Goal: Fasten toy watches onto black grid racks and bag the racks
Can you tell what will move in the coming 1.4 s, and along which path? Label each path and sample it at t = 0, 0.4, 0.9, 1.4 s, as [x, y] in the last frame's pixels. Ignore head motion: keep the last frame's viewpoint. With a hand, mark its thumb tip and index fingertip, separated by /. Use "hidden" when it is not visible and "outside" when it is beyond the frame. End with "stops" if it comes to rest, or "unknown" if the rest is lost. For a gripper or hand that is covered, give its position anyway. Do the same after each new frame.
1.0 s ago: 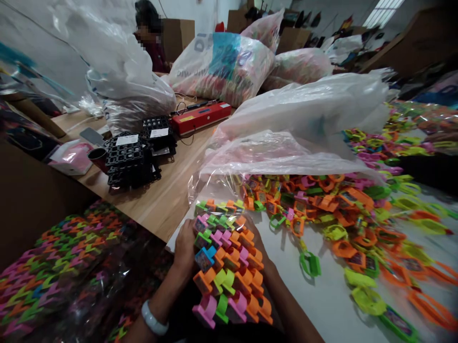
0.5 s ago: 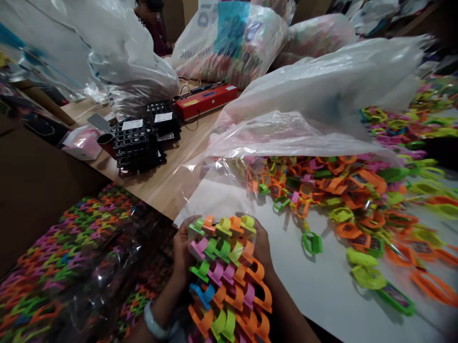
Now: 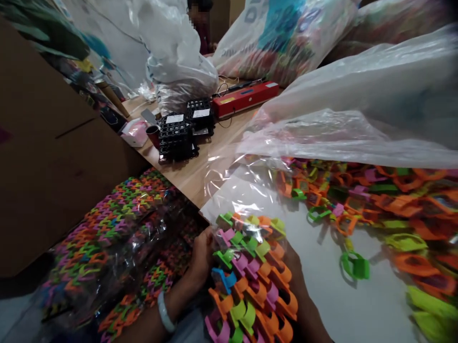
left hand: [222, 230]/[225, 236] [213, 235]/[215, 231] [210, 272]/[216, 271] unknown

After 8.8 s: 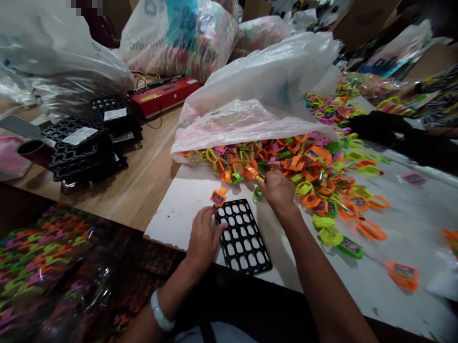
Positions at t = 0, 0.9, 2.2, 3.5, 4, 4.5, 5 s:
black grid rack: [241, 236] [241, 240] [241, 239] [242, 238] [243, 238] [242, 231] [254, 213]
orange toy watch: [251, 172] [231, 197] [229, 197] [230, 196] [227, 197] [223, 199] hidden
green toy watch: [258, 193] [258, 193] [239, 194] [241, 193] [238, 194] [233, 196] [244, 186]
pink toy watch: hidden [269, 179] [269, 179] [257, 188] [251, 195] [247, 193] [260, 188]
left hand: [224, 221]/[220, 209] [216, 207]/[218, 207] [217, 207]/[219, 207] [217, 207]/[218, 208] [217, 207]/[218, 207] [215, 206]/[217, 206] [239, 183]/[242, 168]
right hand: [260, 181]/[264, 181] [230, 203]/[225, 199] [237, 203]/[234, 199] [241, 197]/[244, 198] [246, 199]/[244, 197] [274, 194]/[267, 188] [267, 206]/[262, 201]

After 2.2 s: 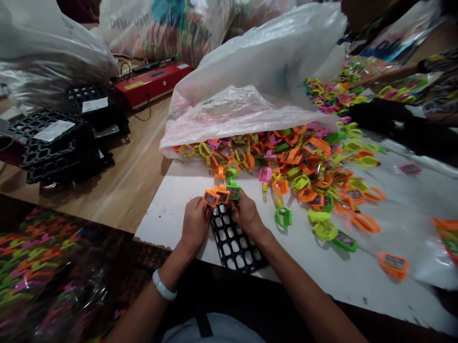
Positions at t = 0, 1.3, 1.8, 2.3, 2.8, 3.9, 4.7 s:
black grid rack: [235, 238] [237, 237] [238, 238] [236, 230] [248, 213] [244, 236] [241, 235]
pink toy watch: [265, 175] [252, 186] [246, 193] [242, 191] [255, 188] [248, 183] hidden
orange toy watch: hidden hidden hidden [271, 175] [263, 180] [251, 190] [249, 186]
left hand: [210, 206]/[212, 206] [211, 206]/[212, 207] [210, 206]/[211, 206] [208, 205]/[211, 205] [232, 182]/[235, 165] [248, 188]/[250, 172] [247, 189]/[249, 175]
right hand: [231, 202]/[228, 197] [235, 196]/[238, 196] [240, 197]/[238, 194] [269, 191]/[263, 185] [262, 203]/[257, 198] [242, 197]/[240, 194] [239, 195]/[239, 187]

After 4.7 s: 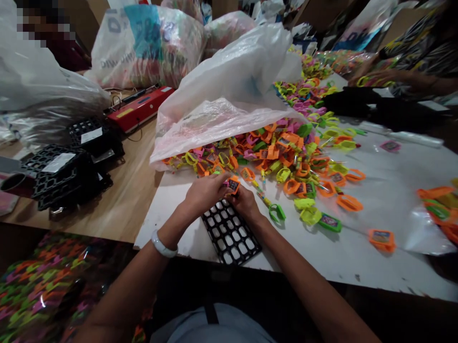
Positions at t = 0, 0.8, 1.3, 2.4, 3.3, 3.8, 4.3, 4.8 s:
black grid rack: [229, 232] [228, 232] [230, 234] [227, 234] [224, 240] [223, 241] [221, 237] [227, 228]
pink toy watch: hidden hidden hidden [227, 189] [229, 194] [231, 195] [232, 197] [218, 182]
orange toy watch: [232, 186] [229, 184] [230, 184] [234, 187] [238, 194] [240, 195] [239, 197] [224, 178]
green toy watch: [276, 215] [276, 215] [276, 215] [276, 215] [276, 215] [276, 215] [276, 215] [278, 191]
left hand: [227, 188]/[228, 176] [228, 188]/[227, 175] [223, 192]/[224, 172] [209, 204]/[194, 178] [218, 207]/[213, 201] [217, 208]/[213, 201] [208, 208]/[208, 208] [202, 205]/[201, 208]
right hand: [225, 195]/[224, 188] [226, 195]/[223, 192] [224, 193]/[225, 189] [259, 189]/[259, 190] [221, 205]/[223, 198] [223, 208]/[225, 202] [231, 206]/[227, 203] [255, 199]/[264, 199]

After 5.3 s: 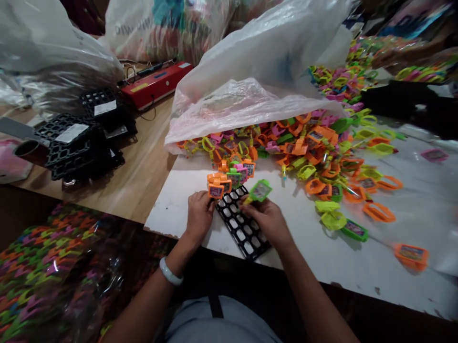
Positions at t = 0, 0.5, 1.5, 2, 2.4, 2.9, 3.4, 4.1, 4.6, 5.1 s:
black grid rack: [243, 223] [249, 220] [251, 219] [246, 222] [250, 220] [248, 221] [254, 218] [253, 219] [253, 222] [249, 224]
green toy watch: [260, 191] [228, 201] [229, 194] hidden hidden hidden hidden hidden hidden hidden
orange toy watch: hidden hidden hidden [255, 188] [241, 191] hidden hidden hidden hidden hidden
yellow toy watch: hidden hidden hidden hidden hidden hidden [287, 181] [310, 163] [259, 189] [248, 189]
left hand: [214, 199]/[216, 199] [211, 200]/[216, 198] [226, 180]/[227, 166] [243, 179]/[243, 165] [242, 179]/[241, 164] [251, 177]/[247, 162] [250, 178]/[248, 163] [252, 177]/[248, 160] stops
right hand: [242, 203]/[244, 199] [224, 206]/[221, 200] [288, 171]/[289, 174] [239, 200]/[240, 198] [228, 198]/[232, 203] [249, 189]/[248, 189] [296, 192]/[297, 192] [291, 167]/[296, 152] [270, 195]/[271, 195] [238, 196]/[236, 192]

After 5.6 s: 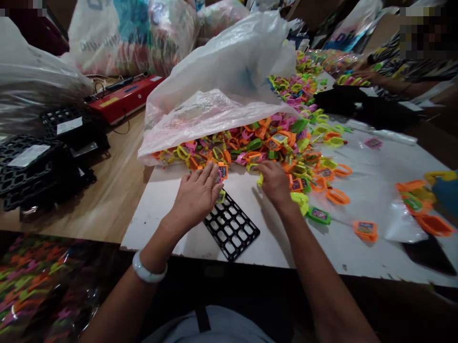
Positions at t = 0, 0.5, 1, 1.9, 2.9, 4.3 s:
black grid rack: [230, 225] [229, 227] [229, 226] [227, 231] stops
yellow toy watch: [260, 179] [243, 197] [234, 186] [229, 193] hidden hidden
orange toy watch: [273, 182] [273, 182] [273, 182] [273, 182] [265, 197] [237, 188]
left hand: [220, 186]/[216, 168] [226, 183]/[222, 166] [224, 181]/[220, 165] [229, 180]/[226, 165] [223, 185]/[224, 172] [222, 187]/[223, 170]
right hand: [258, 178]/[247, 177] [248, 189]/[242, 187] [220, 198]/[221, 196] [238, 187]/[234, 184] [239, 192]/[234, 190] [221, 198]/[221, 197]

